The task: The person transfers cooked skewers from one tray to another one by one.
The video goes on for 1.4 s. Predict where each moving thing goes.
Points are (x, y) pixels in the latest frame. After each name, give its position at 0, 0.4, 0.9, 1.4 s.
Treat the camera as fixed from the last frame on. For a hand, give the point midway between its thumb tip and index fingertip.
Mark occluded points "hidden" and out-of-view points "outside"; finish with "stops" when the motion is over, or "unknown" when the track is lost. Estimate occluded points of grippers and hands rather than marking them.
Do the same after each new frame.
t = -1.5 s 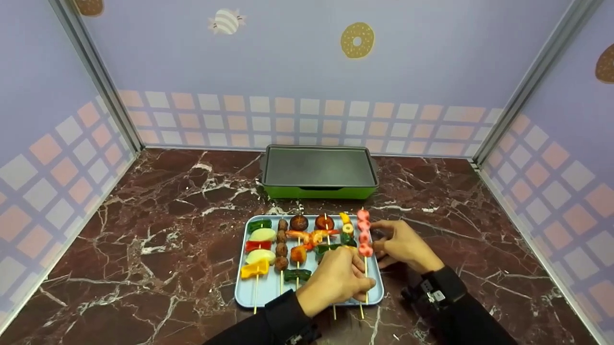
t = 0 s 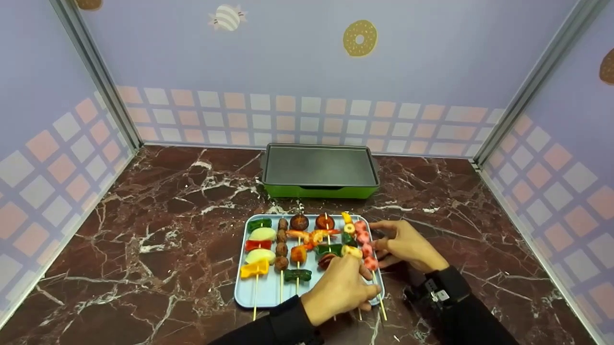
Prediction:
left hand: (373, 282) (373, 278) (373, 270) (370, 255)

